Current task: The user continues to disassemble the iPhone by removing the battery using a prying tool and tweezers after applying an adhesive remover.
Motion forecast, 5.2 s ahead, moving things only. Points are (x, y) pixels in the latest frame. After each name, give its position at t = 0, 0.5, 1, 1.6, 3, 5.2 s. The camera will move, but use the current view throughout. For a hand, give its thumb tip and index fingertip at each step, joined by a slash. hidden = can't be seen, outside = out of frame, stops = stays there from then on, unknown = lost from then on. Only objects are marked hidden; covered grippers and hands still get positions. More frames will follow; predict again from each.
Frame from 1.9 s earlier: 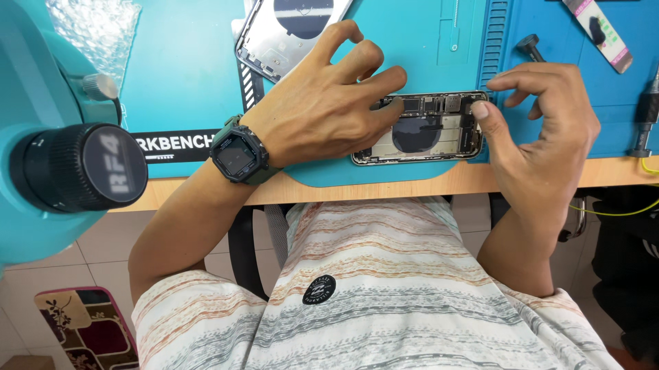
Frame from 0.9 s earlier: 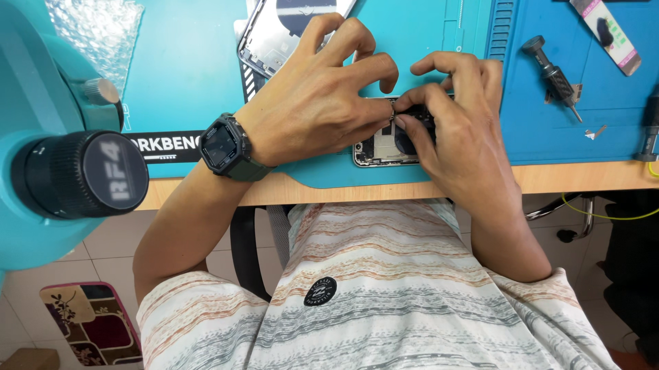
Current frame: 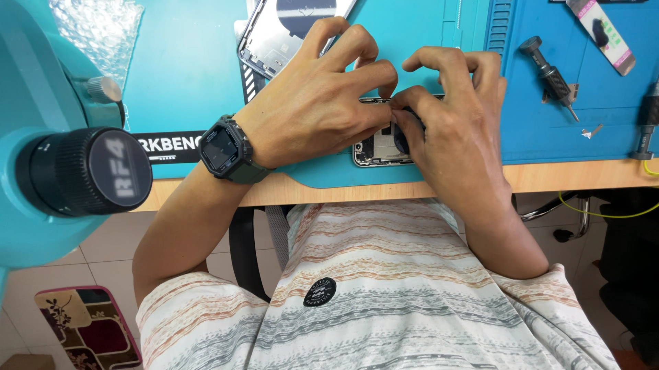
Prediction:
opened iPhone with exposed internals: (410, 132) (405, 133) (417, 131) (418, 131) (419, 128) (424, 123)
left hand: (383, 87)/(370, 115) (398, 105)/(373, 116) (394, 100)/(371, 123) (385, 101)/(369, 120) (377, 109)/(369, 117) (395, 106)/(374, 111)
right hand: (398, 102)/(402, 112) (405, 109)/(409, 103) (492, 83)/(515, 79) (433, 114)/(440, 109) outside unknown

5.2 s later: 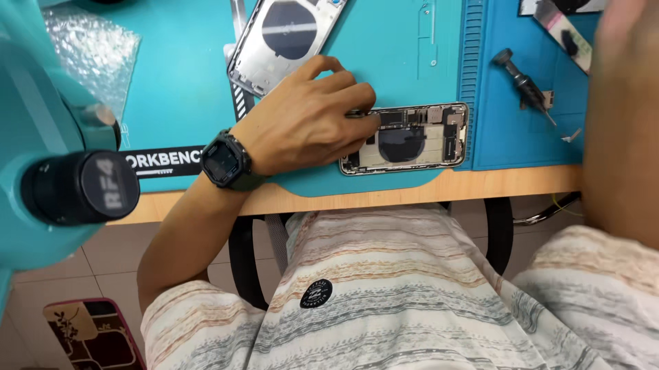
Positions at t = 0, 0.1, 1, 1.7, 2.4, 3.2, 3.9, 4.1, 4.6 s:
opened iPhone with exposed internals: (404, 139) (403, 137) (401, 137) (399, 138) (399, 138) (404, 137) (418, 137) (416, 137) (409, 136)
metal tweezers: hidden hidden (457, 65) (464, 65) (455, 64) outside (542, 79) stops
gray metal precision screwdriver: (525, 86) (525, 86) (525, 86) (525, 86) (525, 86) (525, 86) (526, 80) (575, 85) (616, 93)
left hand: (377, 124)/(357, 129) (376, 124)/(354, 131) (371, 117)/(347, 131) (368, 114)/(348, 132) (365, 113)/(346, 132) (398, 134)/(397, 120) (409, 110)/(417, 118) (410, 110)/(415, 125) (421, 144)/(424, 133)

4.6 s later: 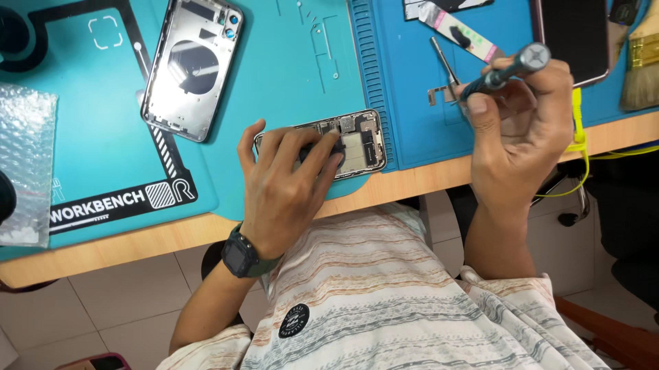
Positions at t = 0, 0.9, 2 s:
left hand: (334, 153)/(334, 143) (277, 188)/(273, 183) (299, 183)/(294, 180)

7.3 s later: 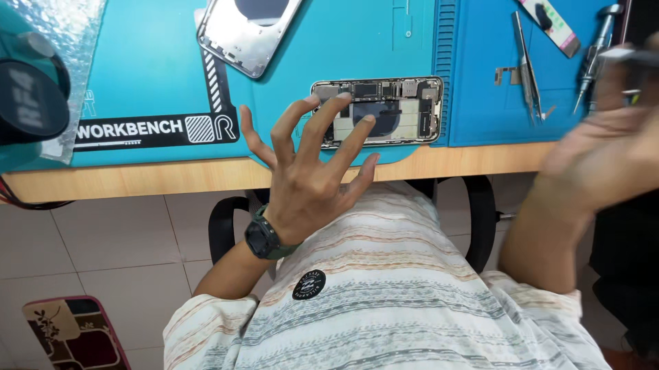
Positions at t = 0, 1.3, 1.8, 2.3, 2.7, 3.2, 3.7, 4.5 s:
black precision screwdriver: hidden (453, 96) (454, 99) (439, 99) (434, 99) (430, 99) (432, 98) (443, 92)
left hand: (378, 149)/(373, 131) (414, 145)/(394, 104) (414, 146)/(393, 103) (413, 143)/(394, 101) (412, 145)/(398, 98) (413, 145)/(396, 99) (416, 139)/(392, 115) (401, 92)/(387, 120)

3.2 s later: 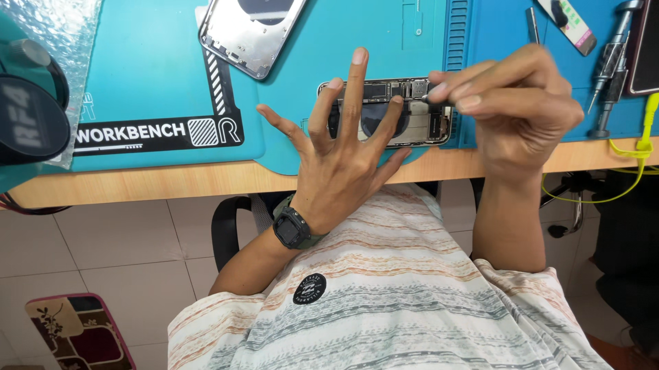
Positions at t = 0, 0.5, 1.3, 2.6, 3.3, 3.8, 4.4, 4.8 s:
metal tweezers: (534, 31) (534, 31) (534, 31) (534, 31) (492, 153) (446, 151) stops
black precision screwdriver: (445, 102) (447, 100) (458, 94) (570, 38) (575, 57) stops
left hand: (422, 146)/(406, 100) (425, 140)/(401, 115) (411, 91)/(397, 122) (374, 32)/(371, 53) (406, 72)/(390, 91) (410, 66)/(393, 87) (414, 71)/(393, 88) (414, 73)/(392, 90)
right hand: (466, 98)/(464, 105) (462, 109)/(458, 107) (490, 87)/(491, 82) (545, 64)/(565, 54) (453, 137)/(488, 140) (426, 133)/(432, 138) (422, 128)/(425, 135) (420, 127)/(424, 135)

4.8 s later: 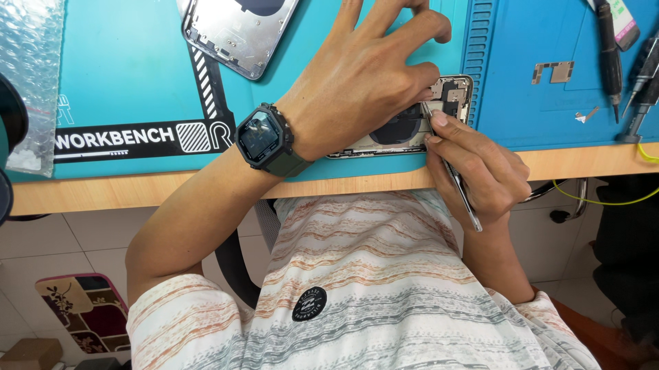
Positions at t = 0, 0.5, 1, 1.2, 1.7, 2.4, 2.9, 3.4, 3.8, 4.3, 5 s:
metal tweezers: (453, 168) (448, 168) (448, 174) (452, 180) (542, 164) (554, 151) (520, 138) (521, 140) (515, 144) (481, 161) (545, 137)
small narrow metal bracket: (425, 104) (425, 104) (423, 107) (427, 111) (429, 70) (431, 9) stops
left hand: (425, 74)/(399, 93) (424, 73)/(392, 96) (421, 92)/(396, 99) (427, 80)/(395, 106) (423, 20)/(401, 60) (387, 137)/(366, 131) (363, 182)/(327, 125) (335, 148)/(313, 124) (322, 128)/(298, 106) (393, 149)/(377, 116) (411, 154)/(412, 105)
right hand: (429, 134)/(434, 144) (431, 134)/(431, 141) (427, 138)/(428, 144) (427, 141)/(429, 148) (518, 135)/(540, 140) (516, 125)/(554, 130) (488, 117)/(495, 97) (493, 114)/(497, 98) (494, 120)/(500, 101) (464, 143)/(467, 124) (513, 133)/(549, 119)

